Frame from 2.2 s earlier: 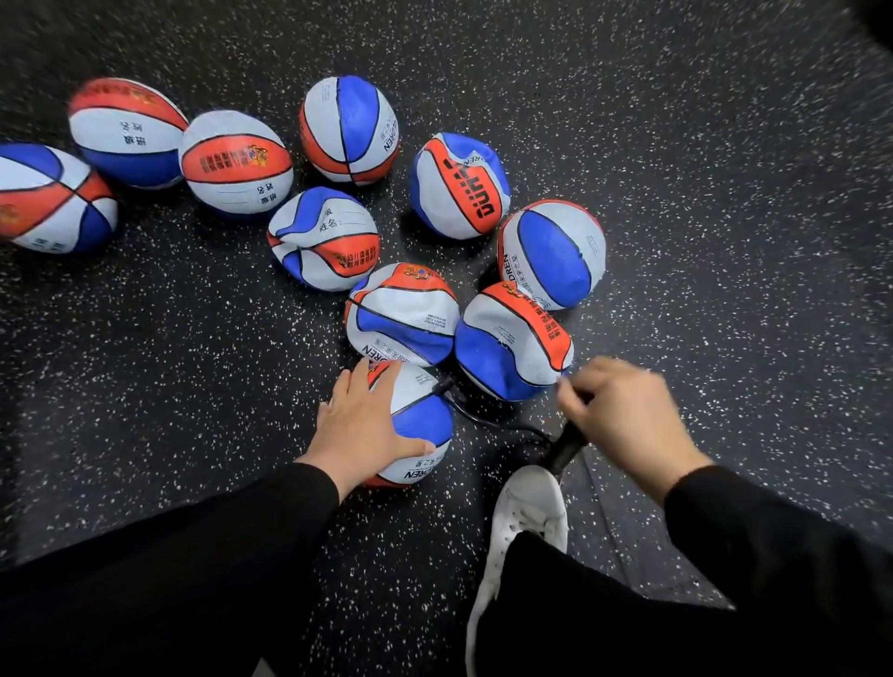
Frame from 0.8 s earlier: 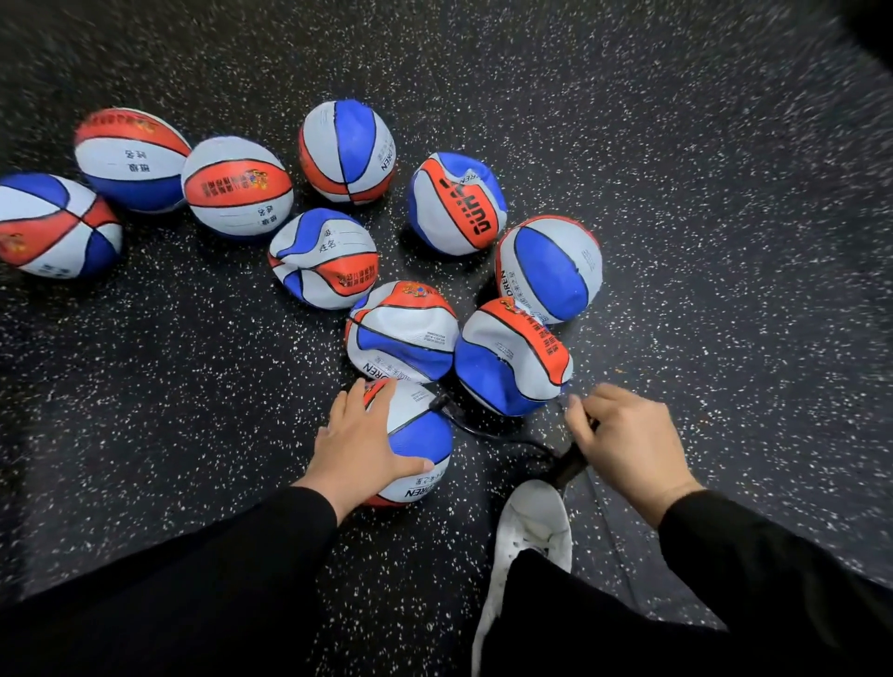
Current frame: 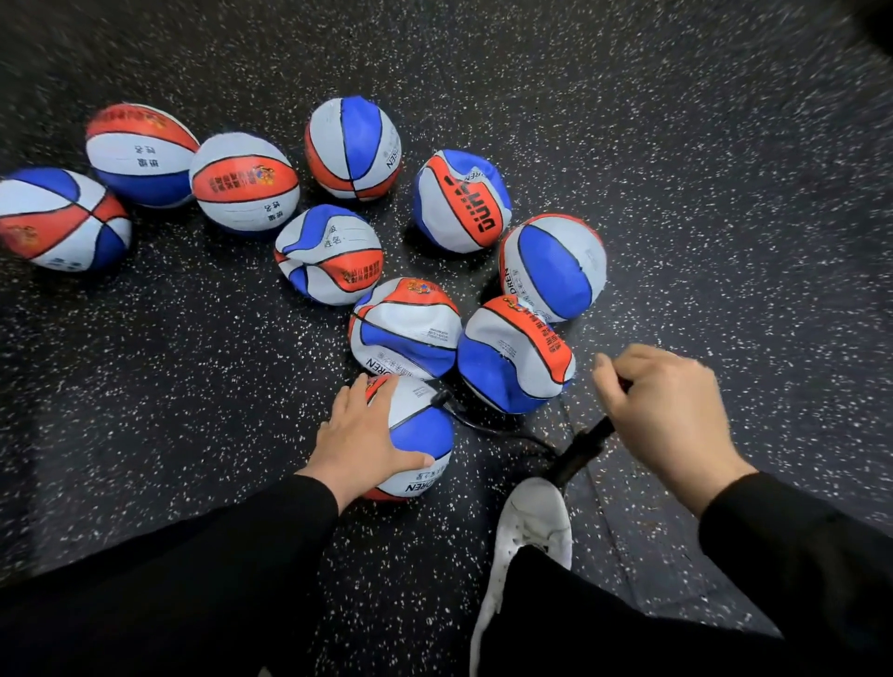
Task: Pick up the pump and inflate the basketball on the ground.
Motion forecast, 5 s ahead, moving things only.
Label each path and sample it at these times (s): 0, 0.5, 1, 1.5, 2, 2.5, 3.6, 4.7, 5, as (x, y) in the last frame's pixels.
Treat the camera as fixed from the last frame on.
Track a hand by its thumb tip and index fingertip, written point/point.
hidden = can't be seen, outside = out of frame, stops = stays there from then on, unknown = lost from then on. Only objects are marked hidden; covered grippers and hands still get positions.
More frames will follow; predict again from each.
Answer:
black air pump with hose: (583, 448) (560, 466) (560, 467) (557, 464) (564, 480) (561, 481) (554, 472) (537, 467) (538, 468)
red, white and blue basketball: (396, 437) (394, 437) (394, 435) (394, 437) (385, 442) (386, 447) (382, 443) (378, 438) (374, 438)
left hand: (436, 457)/(391, 369) (434, 457)/(389, 369) (434, 457)/(391, 369) (433, 457)/(389, 371) (416, 437)/(379, 374) (436, 424)/(413, 384) (426, 424)/(417, 383) (444, 399)/(437, 415) (424, 394)/(421, 414)
right hand: (601, 355)/(630, 403) (570, 422)/(586, 459) (573, 410)/(584, 448) (544, 447)/(566, 465) (429, 376)/(460, 401) (427, 388)/(454, 425) (469, 351)/(478, 376) (447, 352)/(460, 378) (447, 349)/(459, 373)

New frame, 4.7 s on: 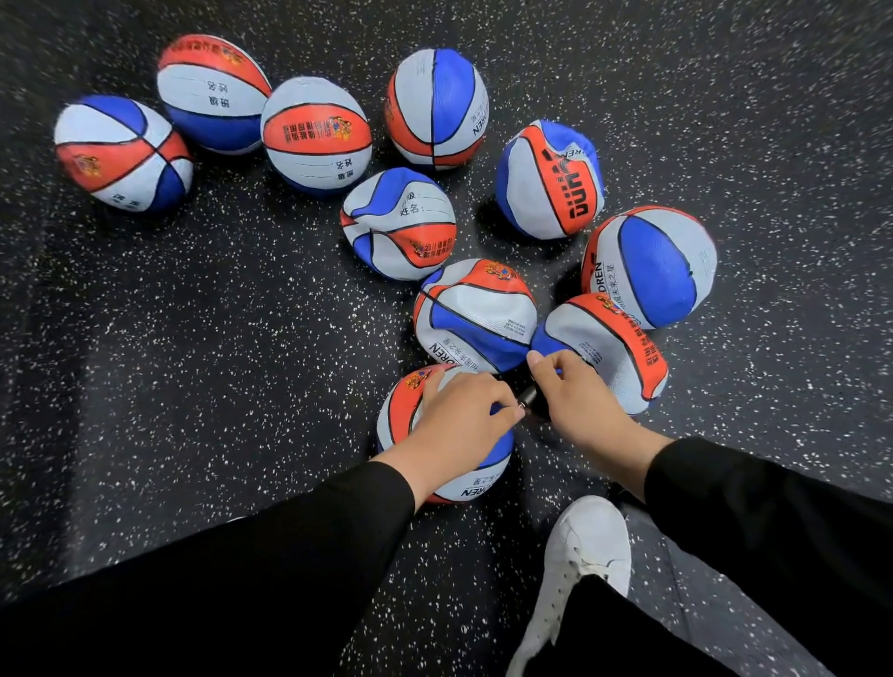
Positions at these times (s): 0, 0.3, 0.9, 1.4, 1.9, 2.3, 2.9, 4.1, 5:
red, white and blue basketball: (444, 434) (439, 434) (434, 431) (440, 432) (461, 441) (463, 442) (461, 439) (420, 425) (412, 425)
left hand: (521, 401)/(512, 418) (499, 392)/(494, 414) (476, 375)/(481, 396) (494, 383)/(492, 404) (514, 389)/(510, 406) (513, 389)/(505, 412) (508, 383)/(510, 399) (505, 389)/(497, 414) (470, 399)/(425, 336)
right hand: (533, 349)/(540, 379) (533, 346)/(541, 375) (532, 347)/(534, 385) (535, 365)/(523, 355) (538, 361)/(532, 362) (534, 368)/(531, 374) (515, 398)/(513, 387) (526, 401)/(535, 352) (529, 391)/(535, 362)

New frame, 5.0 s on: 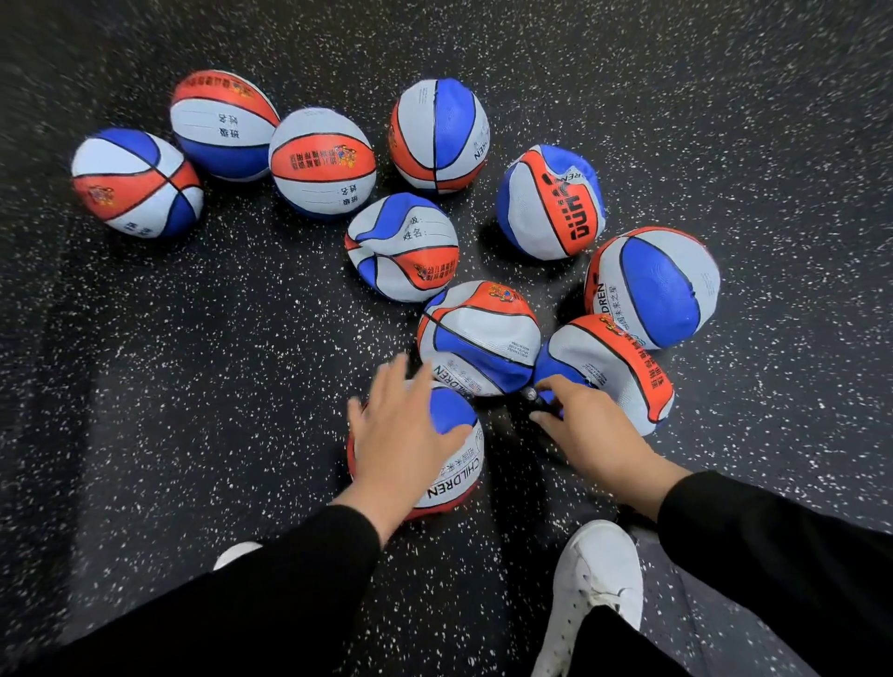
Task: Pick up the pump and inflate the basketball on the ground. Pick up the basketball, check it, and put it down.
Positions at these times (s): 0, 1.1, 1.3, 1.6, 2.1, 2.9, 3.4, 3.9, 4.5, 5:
black air pump with hose: (639, 521) hidden hidden hidden hidden hidden (567, 517) stops
red, white and blue basketball: (416, 449) (155, 309) (139, 280) (150, 272) stops
red, white and blue basketball: (402, 247) (402, 247) (402, 247) (402, 247) (397, 254) outside outside hidden hidden outside
left hand: (474, 422)/(429, 359) (103, 288)/(93, 293) (145, 293)/(105, 275) (146, 280)/(104, 245) (268, 288)/(259, 270) outside unknown
right hand: (534, 413)/(539, 384) (151, 307)/(176, 269) (132, 309)/(154, 280) (263, 233)/(287, 214) (384, 240)/(426, 206) outside unknown

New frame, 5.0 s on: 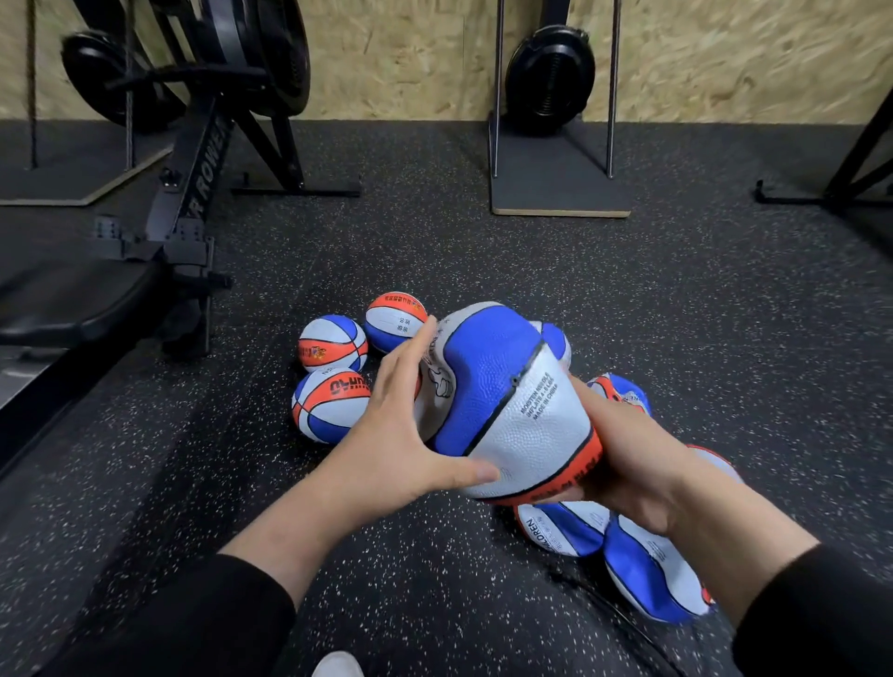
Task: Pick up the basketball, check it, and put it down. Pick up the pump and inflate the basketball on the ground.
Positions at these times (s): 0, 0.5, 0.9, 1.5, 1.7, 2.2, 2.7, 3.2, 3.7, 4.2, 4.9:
black air pump with hose: (645, 643) (645, 643) (645, 643) (627, 654) (637, 670) (685, 673) (686, 673) (672, 663) (677, 666) (677, 668) (685, 663)
red, white and blue basketball: (505, 402) (494, 529) (498, 600) (507, 584) (507, 583) (547, 582) (556, 592) stops
left hand: (497, 479)/(436, 319) (512, 561)/(468, 447) (525, 628)/(482, 527) (518, 619)/(494, 528) (520, 614)/(499, 529) (560, 611)/(533, 528) (566, 620)/(538, 533) (556, 631)/(538, 544) stops
right hand: (555, 366)/(514, 391) (580, 421)/(582, 441) (619, 555)/(619, 550) (563, 601)/(563, 563) (566, 586)/(563, 564) (617, 559)/(602, 551) (606, 560)/(598, 546) (587, 577)/(593, 562) stops

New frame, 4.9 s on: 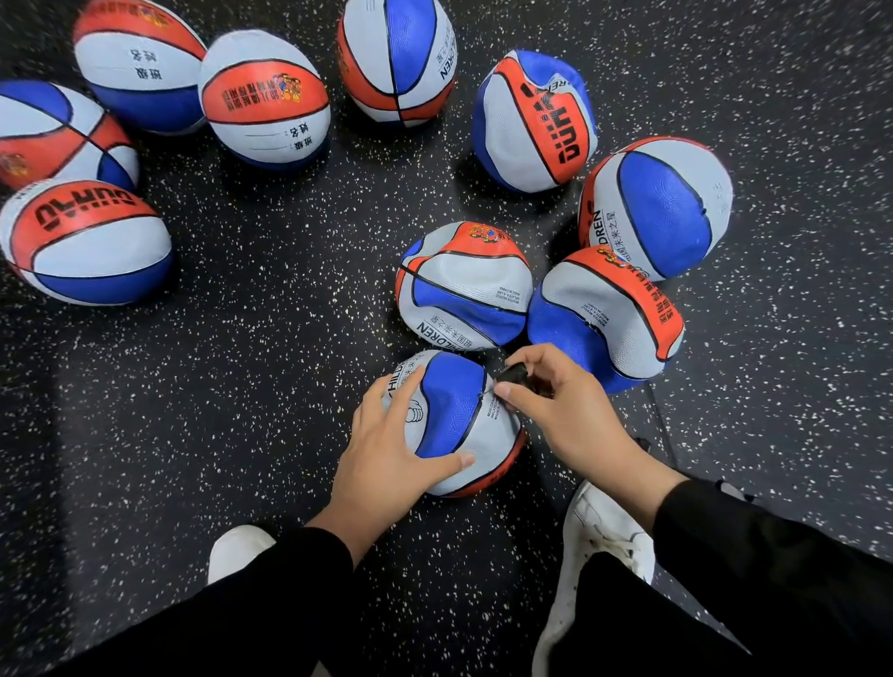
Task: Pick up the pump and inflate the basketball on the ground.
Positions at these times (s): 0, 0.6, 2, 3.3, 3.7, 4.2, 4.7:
black air pump with hose: (628, 458) (631, 456) (631, 449) (706, 476) (641, 466) (681, 472) (691, 466)
left hand: (471, 455)/(419, 358) (479, 458)/(428, 359) (500, 449)/(446, 350) (493, 451)/(420, 362) (489, 460)/(426, 362) (490, 451)/(418, 356) (489, 453)/(415, 357)
right hand: (497, 386)/(506, 368) (486, 403)/(484, 362) (500, 401)/(494, 394) (723, 378)/(748, 404) (625, 421)/(644, 455) (718, 394)/(739, 451) (714, 373)/(758, 436)

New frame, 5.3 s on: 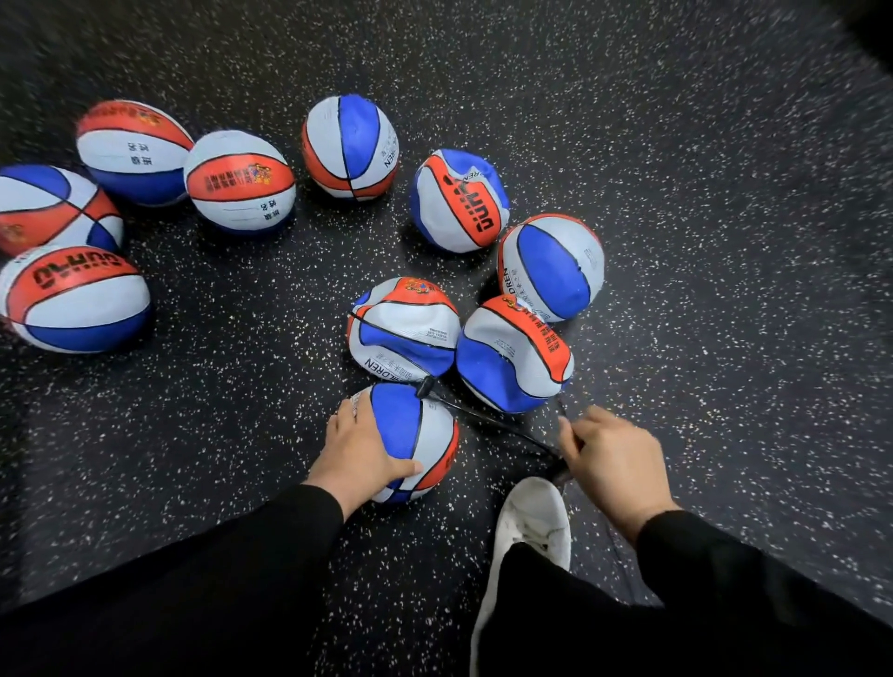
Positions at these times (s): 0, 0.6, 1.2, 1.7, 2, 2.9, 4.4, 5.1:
black air pump with hose: (561, 468) (557, 465) (542, 464) (569, 462) (549, 459) (562, 462) (575, 455) (553, 462)
left hand: (424, 467)/(361, 390) (423, 458)/(365, 383) (425, 477)/(385, 379) (428, 482)/(389, 378) (427, 485)/(386, 379) (438, 472)/(390, 391) (441, 464)/(387, 387) (442, 465)/(389, 387)
right hand: (562, 420)/(585, 457) (561, 432)/(580, 471) (543, 435)/(560, 468) (580, 388)/(604, 430) (542, 424)/(560, 459) (566, 394)/(579, 433) (586, 389)/(608, 432) (550, 422)/(559, 406)

